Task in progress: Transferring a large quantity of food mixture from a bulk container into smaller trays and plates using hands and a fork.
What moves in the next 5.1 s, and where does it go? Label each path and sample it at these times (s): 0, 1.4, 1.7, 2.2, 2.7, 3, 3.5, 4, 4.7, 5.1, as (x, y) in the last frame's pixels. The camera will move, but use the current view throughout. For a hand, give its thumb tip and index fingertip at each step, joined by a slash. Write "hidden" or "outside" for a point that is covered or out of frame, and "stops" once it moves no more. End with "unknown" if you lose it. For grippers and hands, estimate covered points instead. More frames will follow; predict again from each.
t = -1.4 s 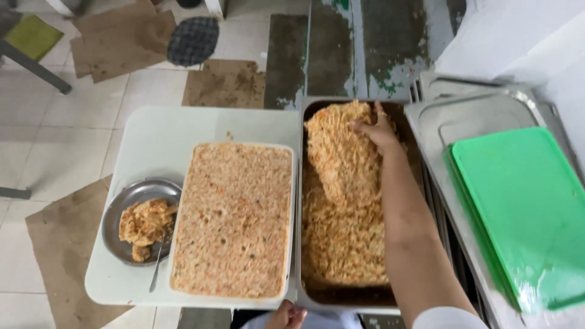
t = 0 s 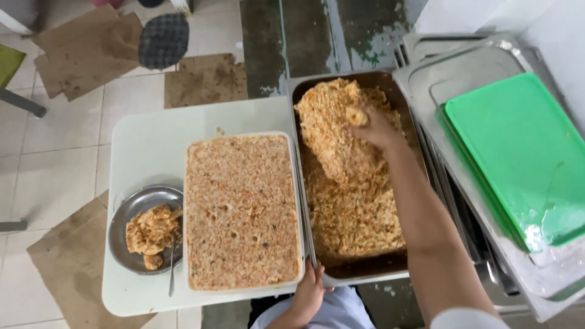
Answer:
large slab of orange food mixture: (336, 130) (320, 149) (320, 149) (342, 132) (337, 136) (332, 134) (335, 146) (344, 141) stops
handful of orange food mixture: (357, 116) (147, 232) hidden hidden hidden hidden hidden hidden hidden hidden
handful of orange food mixture: hidden hidden hidden hidden hidden hidden (356, 165) (365, 177) (170, 225) (151, 245)
left hand: (325, 272)/(312, 259) (217, 327)/(222, 318) outside/(201, 326) (322, 266)/(323, 268) (320, 268)/(326, 256) (297, 264)/(305, 256) (261, 269)/(271, 262) (130, 290)/(138, 278) (174, 283)/(175, 275) (152, 284)/(142, 273)
right hand: (348, 130)/(358, 105) (156, 244)/(137, 227) (153, 237)/(144, 226) (368, 138)/(372, 142) (357, 142)/(382, 138) (348, 143)/(373, 133) (347, 173)/(363, 153) (356, 187)/(366, 181) (185, 225)/(192, 215) (179, 223)/(185, 205)

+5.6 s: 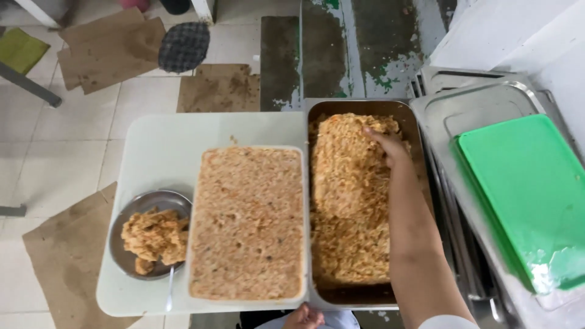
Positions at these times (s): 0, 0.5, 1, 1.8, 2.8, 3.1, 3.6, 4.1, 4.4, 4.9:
large slab of orange food mixture: (347, 164) (347, 162) (360, 168) (364, 170) (355, 173) (352, 173) (354, 175) (357, 177) (359, 182) (356, 184)
stack of steel pan lids: (507, 196) (507, 196) (507, 196) (507, 196) (507, 196) (507, 196) (521, 189) (515, 186) stops
green plastic lid: (528, 201) (528, 201) (528, 201) (528, 201) (528, 201) (528, 201) (549, 185) (524, 180) stops
left hand: (321, 316)/(320, 308) (312, 293)/(311, 293) (316, 294)/(313, 282) (304, 301)/(312, 309) (366, 320)/(364, 328) (418, 283)/(429, 272) (474, 265)/(459, 230) (410, 314)/(417, 290) (327, 309)/(335, 299) (304, 309)/(302, 315)
right hand: (364, 128)/(377, 136) (362, 123)/(393, 124) (397, 134)/(419, 129) (407, 202)/(419, 189) (378, 173)/(382, 176) (374, 175)/(386, 185) (374, 179)/(391, 188) (374, 183)/(394, 186) (379, 201)/(390, 201) (354, 191)/(363, 197)

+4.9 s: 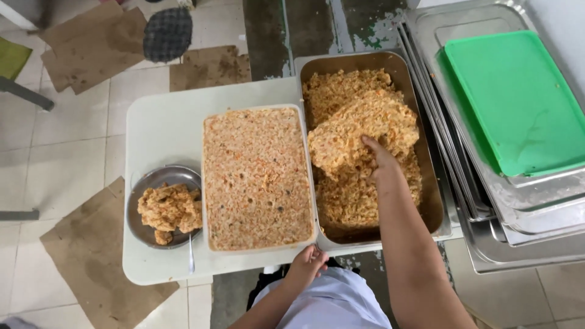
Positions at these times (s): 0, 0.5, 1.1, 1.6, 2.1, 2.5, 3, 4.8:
left hand: (325, 253)/(324, 260) (327, 242)/(327, 240) (323, 245)/(327, 245) (322, 243)/(325, 241) (322, 242)/(326, 242) (324, 245)/(327, 242) (324, 247)/(328, 248) (323, 238)/(320, 231)
right hand: (360, 135)/(369, 145) (363, 157)/(384, 156) (377, 147)/(431, 126) (391, 146)/(414, 127) (412, 185)/(410, 163) (382, 182)/(383, 184) (412, 121)/(408, 131) (383, 132)/(398, 120)

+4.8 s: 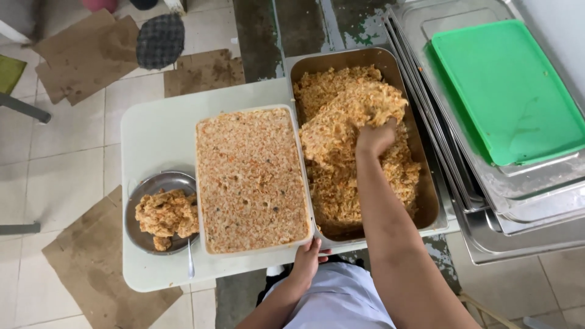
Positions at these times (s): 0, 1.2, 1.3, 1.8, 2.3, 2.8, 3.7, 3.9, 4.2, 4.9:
large slab of orange food mixture: (351, 123) (354, 131) (354, 131) (344, 134) (347, 132) (352, 133) stops
handful of orange food mixture: hidden hidden hidden hidden hidden hidden (356, 177) (358, 184) (321, 194) (171, 212)
left hand: (319, 238)/(316, 231) (318, 240)/(320, 236) (318, 240)/(321, 238) (315, 242)/(313, 234) (314, 242)/(317, 239) (316, 243)/(318, 239) (319, 243)/(321, 239) (320, 245)/(325, 247) (303, 265)/(311, 265) (199, 304)/(204, 298)
right hand: (374, 130)/(388, 117) (377, 174)/(373, 173) (386, 163)/(389, 166) (388, 107)/(388, 106) (403, 128)/(403, 129) (390, 169)/(402, 163) (346, 189)/(358, 167) (358, 197)/(361, 176) (316, 189)/(324, 187) (173, 223)/(162, 196)

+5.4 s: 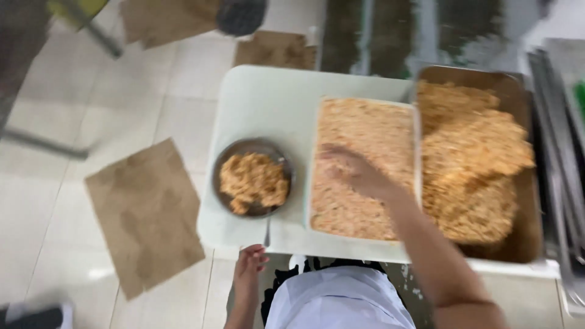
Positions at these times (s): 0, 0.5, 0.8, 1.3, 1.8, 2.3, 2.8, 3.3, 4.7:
large slab of orange food mixture: (475, 148) (492, 144) (496, 141) (494, 164) (490, 167) (485, 168) (489, 167) stops
left hand: (255, 255)/(260, 248) (375, 242)/(378, 239) (418, 260)/(410, 260) (411, 241)/(411, 240) (412, 239)/(409, 238) (410, 239)/(409, 240) (409, 238)/(409, 237) (407, 237)/(408, 241) (404, 232)/(404, 234)
right hand: (330, 171)/(319, 155) (421, 164)/(423, 135) (425, 177)/(422, 140) (480, 222)/(465, 212) (514, 202)/(499, 178) (469, 222)/(483, 192) (471, 229)/(475, 210) (486, 203)/(509, 209) (463, 198)/(480, 216)

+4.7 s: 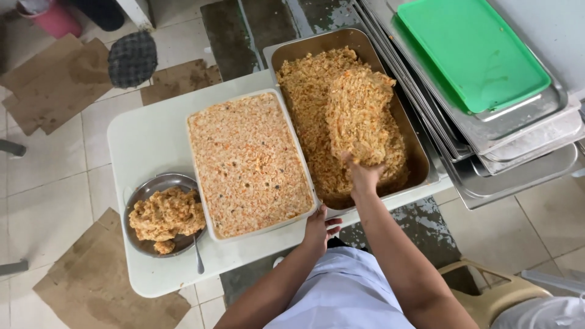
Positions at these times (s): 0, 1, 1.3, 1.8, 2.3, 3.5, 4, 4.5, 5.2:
handful of orange food mixture: hidden (350, 168) (345, 162) (153, 179) (171, 183) (160, 181) stops
left hand: (323, 205)/(328, 206) (322, 222)/(332, 227) (277, 252)/(285, 251) (207, 303)/(212, 296) (180, 321)/(186, 315) unknown
right hand: (350, 154)/(376, 162) (350, 161)/(356, 164) (334, 155)/(340, 151) (146, 191)/(149, 176) (166, 185)/(165, 184) (335, 59)/(347, 55) (328, 58)/(325, 67) (308, 67)/(320, 63) (315, 65)/(333, 57)

